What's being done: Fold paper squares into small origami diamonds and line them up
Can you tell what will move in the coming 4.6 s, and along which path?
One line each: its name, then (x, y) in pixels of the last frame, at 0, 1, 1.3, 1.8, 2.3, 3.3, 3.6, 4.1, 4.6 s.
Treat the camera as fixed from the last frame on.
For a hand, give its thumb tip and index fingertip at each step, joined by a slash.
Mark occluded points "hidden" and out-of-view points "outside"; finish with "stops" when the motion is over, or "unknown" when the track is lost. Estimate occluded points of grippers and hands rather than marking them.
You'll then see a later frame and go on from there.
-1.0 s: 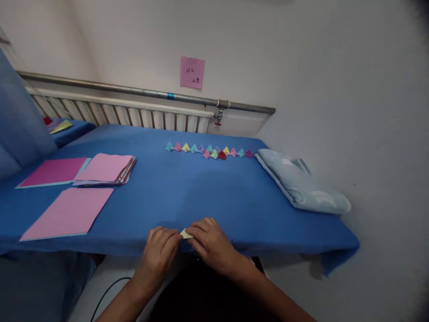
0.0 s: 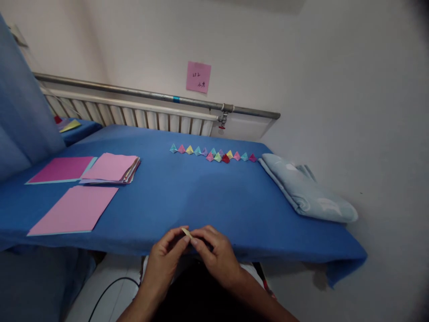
pale yellow origami paper: (187, 233) (189, 223) (192, 225) (191, 228) (191, 227) (201, 242) (200, 244) (201, 241) (196, 243)
left hand: (190, 235)/(190, 229) (191, 224)/(191, 217) (194, 223)/(193, 221) (191, 225)/(190, 222) (195, 234)/(187, 224) (202, 241)/(199, 248) (201, 235)/(196, 253) (203, 238)/(199, 254) (206, 253)/(199, 260)
right hand: (193, 238)/(186, 236) (195, 228)/(188, 228) (198, 224)/(191, 227) (198, 223)/(192, 223) (202, 235)/(191, 228) (201, 229)/(202, 238) (199, 230)/(201, 241) (202, 237)/(209, 245) (199, 244)/(202, 249)

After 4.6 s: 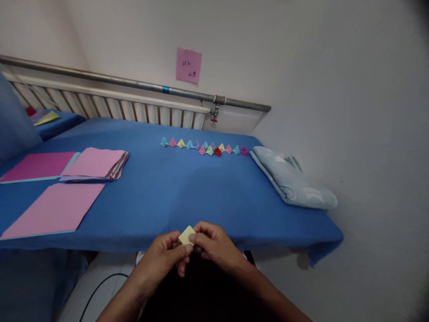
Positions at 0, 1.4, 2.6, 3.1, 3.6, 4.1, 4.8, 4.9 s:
pale yellow origami paper: (187, 236) (192, 251) (185, 227) (192, 219) stops
left hand: (196, 245)/(190, 252) (195, 255)/(188, 271) (186, 226)/(180, 234) (184, 224)/(189, 221) (188, 226)/(194, 221) stops
right hand: (189, 236)/(193, 242) (197, 247)/(197, 259) (195, 234)/(188, 232) (197, 223)/(192, 224) (199, 227)/(194, 223) (201, 224)/(196, 221) (202, 222)/(199, 224) (202, 220)/(199, 224)

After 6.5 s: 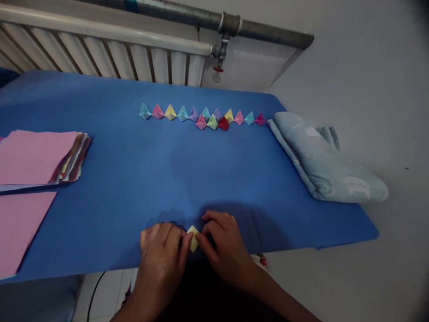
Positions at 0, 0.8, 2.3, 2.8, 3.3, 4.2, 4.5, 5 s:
pale yellow origami paper: (193, 238) (193, 239) (193, 239) (193, 238) (195, 242) (204, 214) stops
left hand: (189, 232)/(185, 240) (185, 233)/(181, 240) (182, 234)/(174, 236) (179, 235)/(174, 233) (187, 230)/(197, 230) (205, 218)/(198, 217) (203, 213)/(196, 217) (207, 217)/(199, 216)
right hand: (201, 230)/(204, 237) (200, 233)/(201, 237) (199, 231)/(197, 233) (207, 232)/(201, 233) (215, 226)/(214, 222) (209, 218)/(213, 232) (211, 217)/(211, 227) (214, 216)/(217, 229)

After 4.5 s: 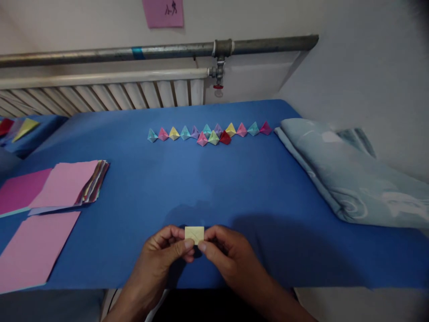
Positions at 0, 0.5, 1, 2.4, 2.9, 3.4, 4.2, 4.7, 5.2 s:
pale yellow origami paper: (194, 235) (196, 236) (197, 235) (194, 248) (194, 242) stops
left hand: (193, 237)/(189, 240) (197, 242)/(192, 239) (194, 238)/(196, 231) (181, 259)/(194, 251) (186, 248)/(191, 246) (188, 242)/(189, 251) (186, 239)/(183, 253) stops
right hand: (202, 242)/(202, 252) (205, 240)/(208, 255) (202, 238)/(201, 245) (205, 250)/(198, 254) (202, 243)/(200, 250) (202, 239)/(202, 249) (203, 241)/(201, 250) (204, 237)/(202, 247) (198, 244)/(203, 247)

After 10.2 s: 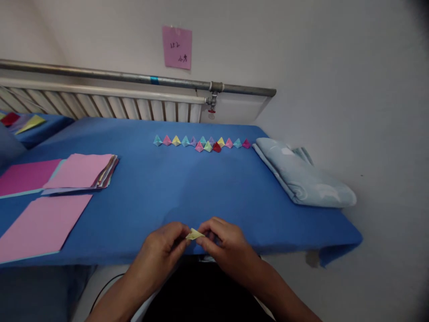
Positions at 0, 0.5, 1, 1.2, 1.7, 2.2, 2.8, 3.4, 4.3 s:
pale yellow origami paper: (195, 234) (198, 276) (200, 270) (198, 267) (193, 274) (191, 273) (192, 256) (194, 241) (192, 240)
left hand: (187, 238)/(191, 239) (194, 281)/(193, 271) (194, 273)/(193, 272) (192, 268)/(190, 270) (192, 264)/(193, 272) (189, 261)/(188, 273) (185, 249)/(187, 254) (187, 234)/(188, 239) (186, 232)/(185, 240)
right hand: (199, 235)/(197, 238) (208, 274)/(212, 284) (204, 271)/(202, 275) (202, 269)/(199, 274) (195, 266)/(192, 274) (199, 265)/(193, 273) (198, 252)/(198, 256) (203, 239)/(199, 244) (200, 237)/(196, 242)

